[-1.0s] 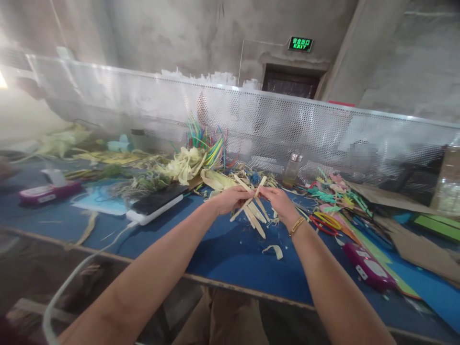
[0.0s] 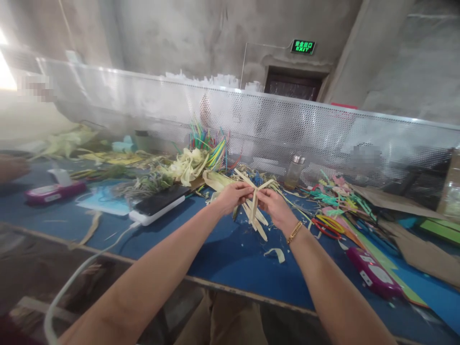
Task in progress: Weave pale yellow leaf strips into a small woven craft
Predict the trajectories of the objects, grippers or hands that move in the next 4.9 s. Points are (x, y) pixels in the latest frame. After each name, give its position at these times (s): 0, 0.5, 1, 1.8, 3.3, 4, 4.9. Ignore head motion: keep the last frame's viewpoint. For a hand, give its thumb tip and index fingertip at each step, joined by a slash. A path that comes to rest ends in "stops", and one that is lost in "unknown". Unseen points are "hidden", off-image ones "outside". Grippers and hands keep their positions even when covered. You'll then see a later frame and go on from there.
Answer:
pale yellow woven leaf-strip craft: (256, 191) (256, 188) (258, 193) (260, 198) (258, 195) (259, 197) (263, 201)
left hand: (256, 190)/(254, 192) (257, 192)/(260, 187) (258, 200)/(265, 197) (262, 202)/(256, 202) (258, 194)/(261, 200) (261, 199)/(260, 205) (262, 202)/(260, 205)
right hand: (257, 192)/(258, 195) (255, 192)/(254, 198) (264, 188)/(259, 195) (268, 184)/(264, 191) (263, 188)/(265, 194) (262, 189)/(265, 195) (260, 191)/(262, 197)

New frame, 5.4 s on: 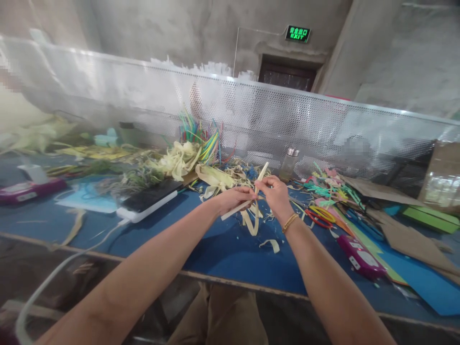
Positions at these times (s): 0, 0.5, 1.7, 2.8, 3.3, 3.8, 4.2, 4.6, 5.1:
pale yellow woven leaf-strip craft: (256, 196) (251, 184) (253, 189) (248, 182) (246, 180) (251, 181) (248, 182) (251, 186) (253, 187)
left hand: (258, 196)/(253, 198) (251, 183)/(250, 189) (257, 192)/(260, 190) (251, 183)/(249, 186) (247, 181)/(244, 187) (251, 181)/(252, 186) (250, 182)/(249, 186) (253, 186)/(253, 189) (255, 188)/(254, 191)
right hand: (259, 180)/(260, 184) (256, 186)/(255, 188) (253, 192)/(252, 188) (251, 187)/(253, 189) (249, 189)/(250, 198) (256, 180)/(253, 181) (258, 183)/(255, 180) (254, 184)/(252, 186) (259, 181)/(258, 184)

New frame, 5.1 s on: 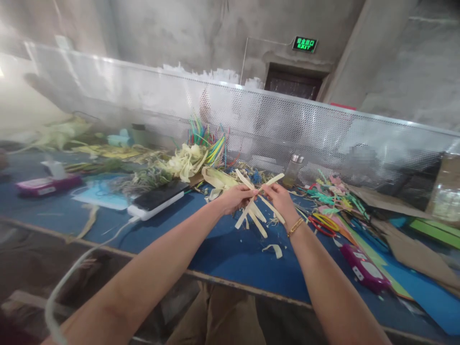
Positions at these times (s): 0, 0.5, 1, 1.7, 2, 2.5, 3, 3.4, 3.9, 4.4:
pale yellow woven leaf-strip craft: (257, 192) (256, 195) (260, 190) (254, 189) (255, 190) (255, 191) (259, 187) (258, 185) (250, 185) (250, 187)
left hand: (260, 193)/(258, 196) (258, 197)/(257, 203) (259, 191)/(261, 193) (256, 187)/(260, 193) (258, 189)/(261, 196) (259, 192)/(258, 198) (259, 191)/(260, 191) (256, 189)/(258, 189) (251, 184)/(250, 188) (254, 186)/(248, 193)
right hand: (264, 186)/(263, 189) (257, 191)/(256, 192) (264, 185)/(264, 186) (258, 191)/(255, 185) (258, 189)/(257, 191) (259, 188)/(260, 193) (262, 184)/(262, 191) (263, 185)/(261, 186) (272, 181)/(273, 184) (283, 178)/(282, 175)

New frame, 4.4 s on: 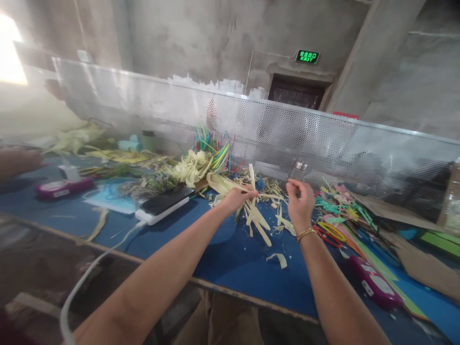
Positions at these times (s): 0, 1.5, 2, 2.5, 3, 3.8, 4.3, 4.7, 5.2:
pale yellow woven leaf-strip craft: (255, 194) (279, 193) (260, 195) (259, 198) (256, 199) (259, 192) (256, 190) (256, 191) (261, 191)
left hand: (259, 192)/(253, 200) (242, 185)/(243, 188) (258, 198)/(261, 199) (263, 201)/(260, 201) (257, 202)/(253, 204) (258, 195)/(259, 198) (257, 190)/(253, 196) (259, 191)/(256, 193) (263, 197)/(262, 194)
right hand: (288, 185)/(287, 183) (277, 191)/(278, 195) (260, 197)/(258, 204) (262, 201)/(260, 206) (258, 204)/(259, 210) (261, 197)/(257, 205) (261, 197)/(261, 202) (260, 198)/(256, 196) (264, 196)/(263, 198)

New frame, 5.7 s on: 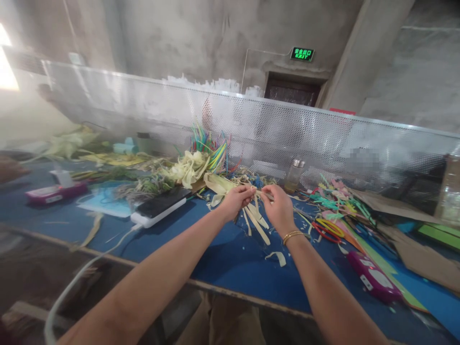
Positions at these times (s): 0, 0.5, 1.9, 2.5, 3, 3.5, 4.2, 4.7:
left hand: (257, 190)/(252, 197) (254, 191)/(252, 193) (259, 194)/(254, 199) (261, 203)/(255, 203) (252, 204)/(257, 202) (261, 196)/(257, 197) (252, 190)/(249, 191) (254, 191)/(248, 189)
right hand: (263, 195)/(262, 193) (257, 200)/(253, 195) (260, 195)/(260, 193) (257, 196)/(260, 196) (255, 197)/(257, 198) (256, 195)/(259, 197) (255, 199)/(250, 195) (255, 198)/(249, 196)

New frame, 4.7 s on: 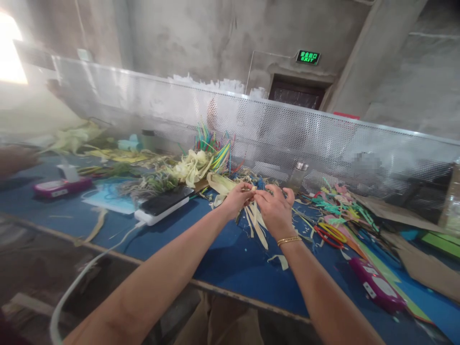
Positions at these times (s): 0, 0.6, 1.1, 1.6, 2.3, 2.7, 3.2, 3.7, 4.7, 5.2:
pale yellow woven leaf-strip craft: (254, 192) (256, 192) (262, 194) (265, 198) (265, 191) (265, 192) (254, 186) (260, 190) stops
left hand: (258, 193)/(252, 191) (259, 194)/(254, 192) (263, 196)/(259, 195) (262, 199)/(261, 197) (264, 196)/(264, 194) (264, 195)/(262, 194) (253, 185)/(245, 192) (258, 190)/(257, 192) (261, 192)/(261, 190) (263, 194)/(262, 196)
right hand: (259, 200)/(253, 197) (258, 200)/(255, 201) (261, 197)/(261, 200) (261, 201)/(262, 201) (264, 193)/(265, 194) (264, 194)/(265, 196) (261, 201)/(258, 190) (270, 193)/(263, 193) (263, 199)/(264, 206) (265, 195)/(264, 203)

